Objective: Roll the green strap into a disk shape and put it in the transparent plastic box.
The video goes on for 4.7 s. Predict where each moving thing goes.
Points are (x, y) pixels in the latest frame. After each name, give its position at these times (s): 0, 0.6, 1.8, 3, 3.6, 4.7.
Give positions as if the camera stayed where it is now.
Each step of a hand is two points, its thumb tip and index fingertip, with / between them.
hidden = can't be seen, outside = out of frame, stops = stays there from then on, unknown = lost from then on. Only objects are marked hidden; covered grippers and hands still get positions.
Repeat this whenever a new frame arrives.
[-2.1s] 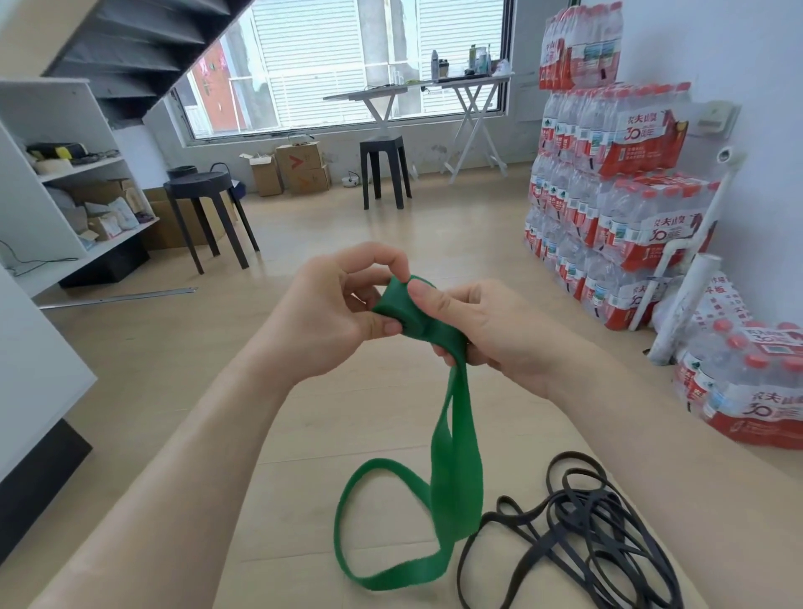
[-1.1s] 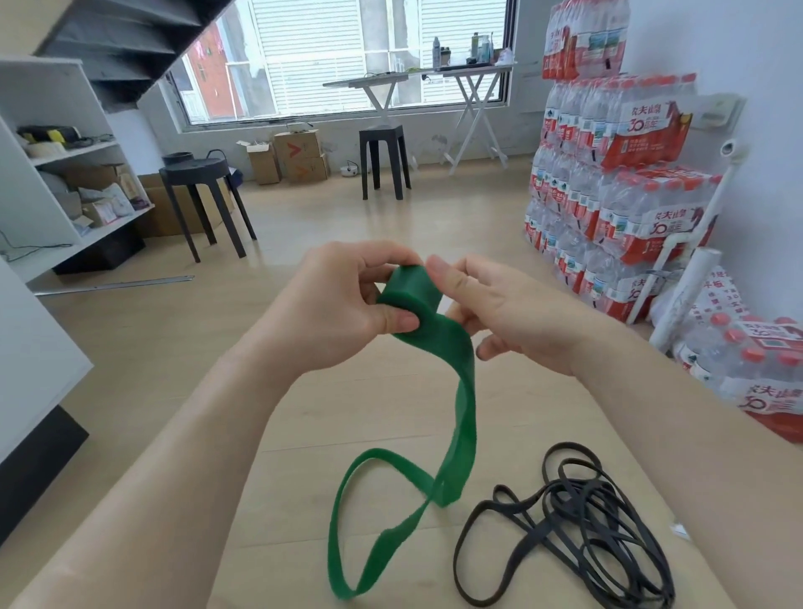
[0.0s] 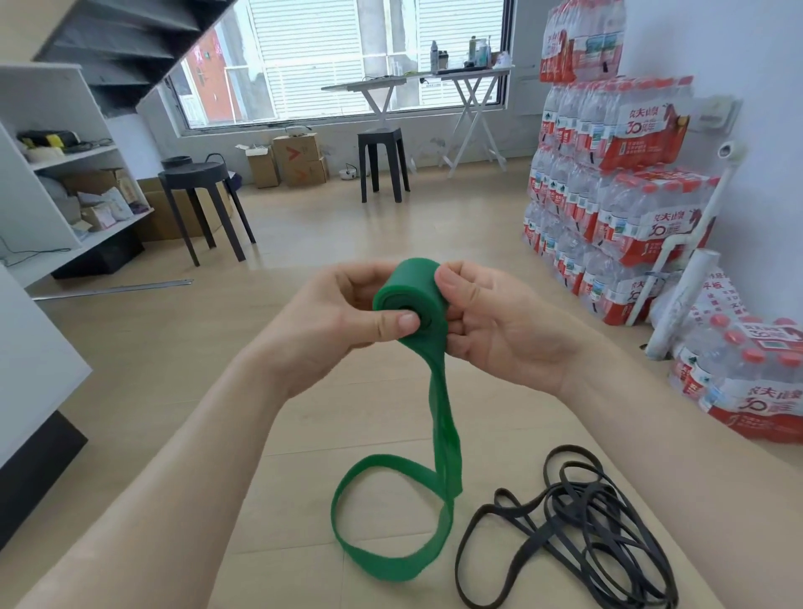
green strap: (417, 311) (411, 291) (443, 293) (411, 316) (428, 311) (419, 313)
left hand: (433, 340)/(437, 281) (411, 304)/(415, 272) (417, 315)/(428, 219) (398, 301)/(404, 294) (417, 304)/(422, 287) (415, 318)/(418, 289)
right hand: (434, 273)/(420, 281) (414, 343)/(406, 312) (452, 291)/(408, 293) (416, 322)/(413, 303) (416, 321)/(425, 306) (437, 319)/(434, 287)

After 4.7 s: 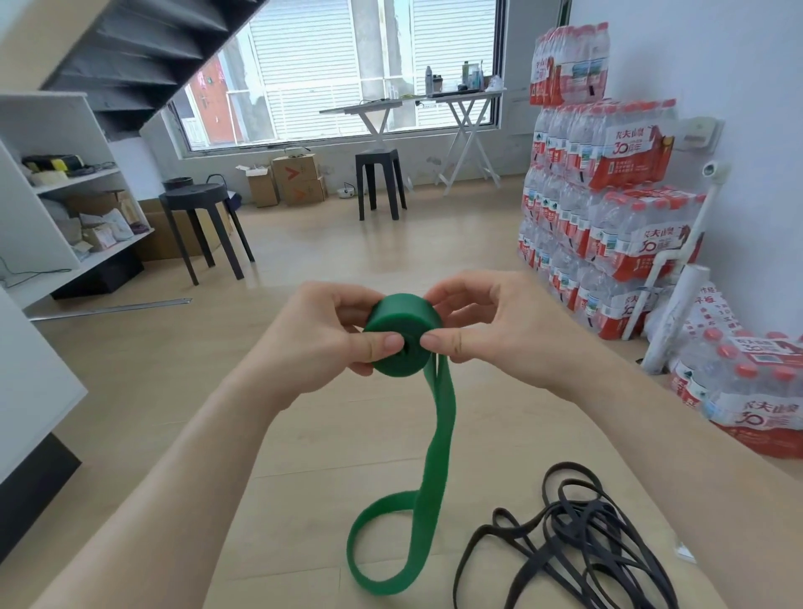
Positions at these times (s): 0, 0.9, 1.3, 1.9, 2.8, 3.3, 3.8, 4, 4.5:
green strap: (406, 337) (420, 334) (418, 362) (409, 330) (446, 335) (440, 330) (434, 304) (435, 308) (444, 300)
left hand: (403, 341)/(406, 313) (404, 334)/(420, 290) (414, 374)/(415, 339) (401, 337)/(404, 306) (466, 390)/(474, 275) (478, 371)/(467, 276) (455, 344)/(455, 267) (425, 346)/(440, 259) (423, 301)/(409, 282)
right hand: (424, 342)/(421, 311) (428, 343)/(432, 333) (419, 368)/(421, 320) (415, 350)/(417, 299) (461, 339)/(433, 304) (416, 354)/(396, 299) (472, 280)/(437, 267) (447, 311)/(440, 282) (449, 298)/(445, 281)

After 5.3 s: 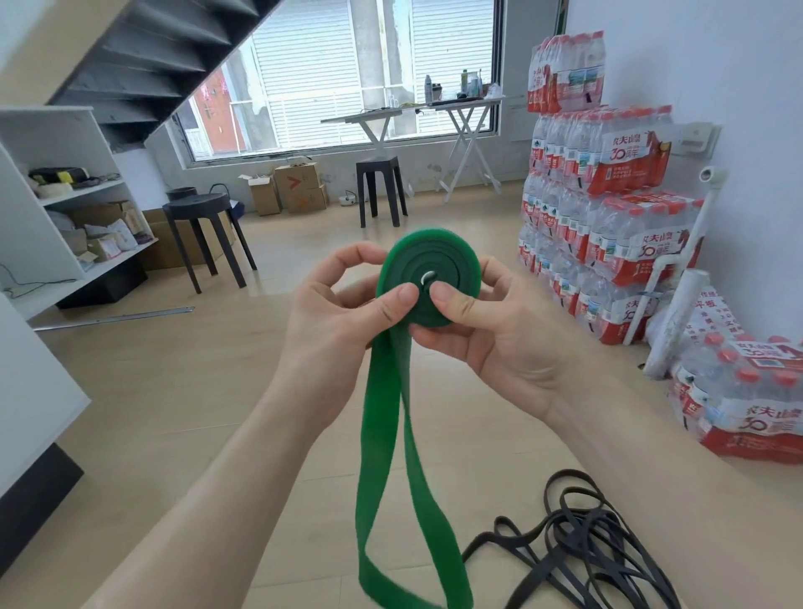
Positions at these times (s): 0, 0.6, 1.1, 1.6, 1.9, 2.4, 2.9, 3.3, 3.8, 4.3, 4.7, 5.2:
green strap: (428, 281) (425, 348) (438, 327) (437, 299) (436, 294) (441, 327) (440, 328) (439, 321) (448, 290) (444, 288) (423, 354) (422, 350)
left hand: (416, 296)/(396, 264) (419, 356)/(407, 315) (420, 312)/(395, 309) (395, 287)/(396, 288) (409, 294)/(394, 292) (427, 340)/(418, 286) (422, 320)/(394, 304) (414, 310)/(395, 304) (412, 296)/(401, 282) (417, 295)/(396, 287) (405, 350)/(392, 317) (400, 329)/(386, 320)
right hand: (431, 292)/(432, 274) (418, 349)/(425, 311) (434, 308)/(444, 289) (446, 277)/(457, 265) (448, 270)/(457, 259) (452, 304)/(453, 283) (433, 304)/(433, 268) (435, 291)/(434, 270) (453, 263)/(459, 245) (455, 259)/(464, 248) (432, 319)/(451, 309) (426, 324)/(446, 305)

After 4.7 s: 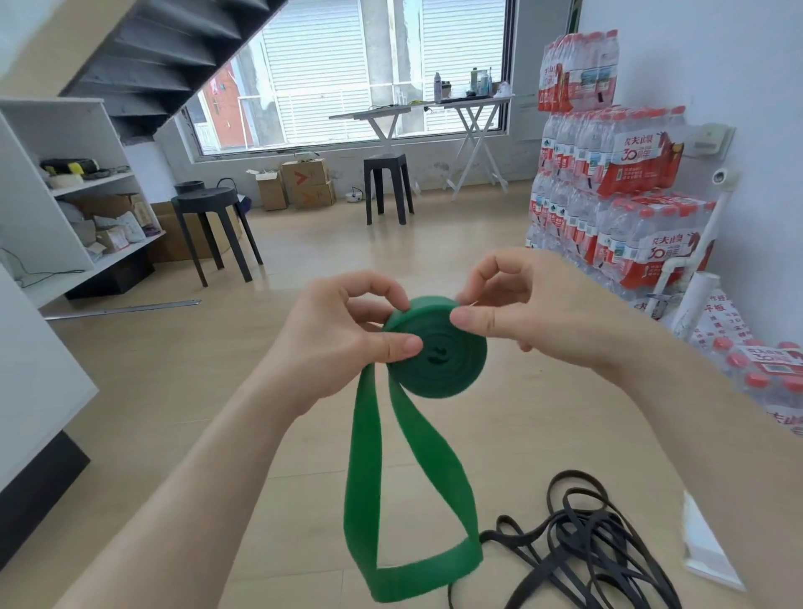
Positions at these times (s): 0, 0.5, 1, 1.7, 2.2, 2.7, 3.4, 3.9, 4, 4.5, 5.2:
green strap: (435, 349) (435, 345) (459, 314) (429, 334) (428, 406) (433, 391) (461, 326) (449, 344) (451, 363) (463, 390) (474, 421)
left hand: (418, 344)/(405, 311) (414, 323)/(399, 314) (421, 313)/(419, 294) (416, 320)/(406, 299) (422, 378)/(411, 355) (425, 377)/(408, 353) (424, 347)/(426, 299) (426, 336)/(420, 319) (426, 345)/(426, 329) (439, 358)/(433, 352) (457, 379)/(441, 368)
right hand: (446, 314)/(465, 305) (439, 319)/(460, 301) (474, 283)/(490, 268) (451, 318)/(478, 322) (429, 385)/(416, 345) (438, 362)/(427, 335) (479, 297)/(481, 282) (463, 329)/(478, 322) (477, 329)/(485, 316) (461, 352)/(443, 334) (458, 383)/(462, 363)

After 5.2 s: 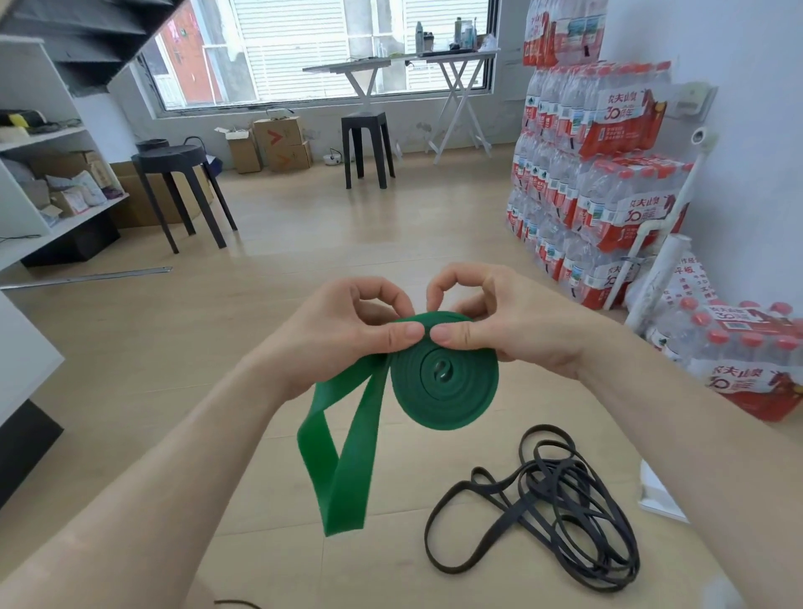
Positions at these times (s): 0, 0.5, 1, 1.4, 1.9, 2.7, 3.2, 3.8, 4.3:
green strap: (443, 370) (471, 317) (508, 314) (490, 323) (448, 341) (446, 324) (439, 292) (413, 372) (413, 372)
left hand: (425, 328)/(411, 320) (402, 372)/(393, 357) (345, 369)/(340, 345) (332, 411)/(328, 398) (421, 335)/(395, 323) (414, 316)/(396, 309) (400, 298)/(392, 283) (403, 339)/(401, 315) (403, 322)/(395, 318)
right hand: (428, 334)/(431, 313) (481, 283)/(468, 263) (527, 295)/(524, 276) (501, 293)/(492, 276) (449, 302)/(437, 285) (454, 286)/(446, 266) (465, 260)/(463, 238) (446, 332)/(450, 313) (419, 338)/(410, 314)

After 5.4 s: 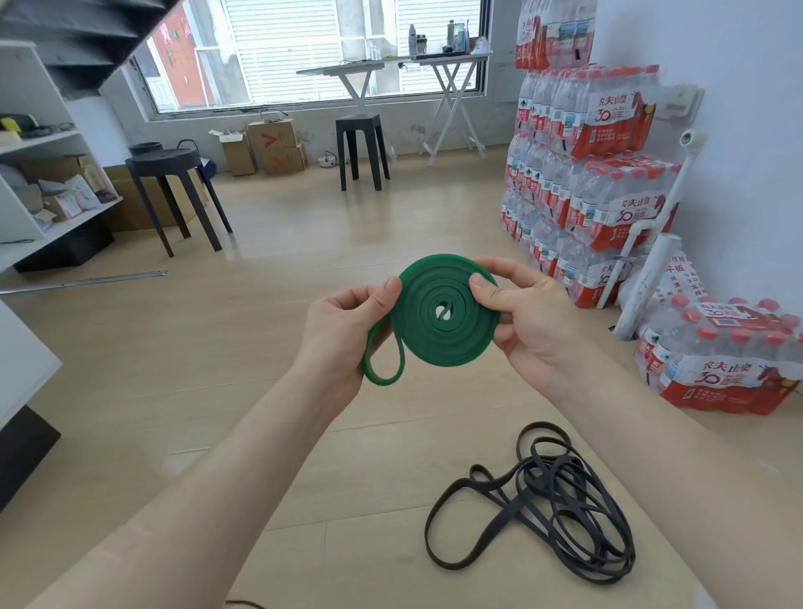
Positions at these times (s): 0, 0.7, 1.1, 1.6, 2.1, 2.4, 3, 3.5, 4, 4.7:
green strap: (444, 310) (453, 283) (447, 291) (424, 358) (556, 380) (701, 355) outside outside outside (797, 537)
clear plastic box with plain lid: hidden hidden hidden hidden hidden outside outside (799, 586) outside outside
clear plastic box with white-labeled lid: (696, 483) (696, 483) (696, 483) (696, 483) (696, 483) (696, 483) (696, 483) (696, 483) (696, 483) (659, 452)
left hand: (398, 283)/(397, 300) (403, 277)/(400, 291) (433, 294)/(408, 264) (403, 341)/(420, 290) (529, 349)/(575, 256) (777, 198)/(766, 229) (789, 484)/outside (746, 565)/(712, 531) (685, 601)/(725, 606) (625, 434)/(645, 443)
right hand: (465, 284)/(469, 264) (479, 280)/(489, 265) (456, 305)/(475, 297) (429, 314)/(431, 295) (583, 304)/(608, 272) (734, 279)/(786, 257) outside outside outside outside

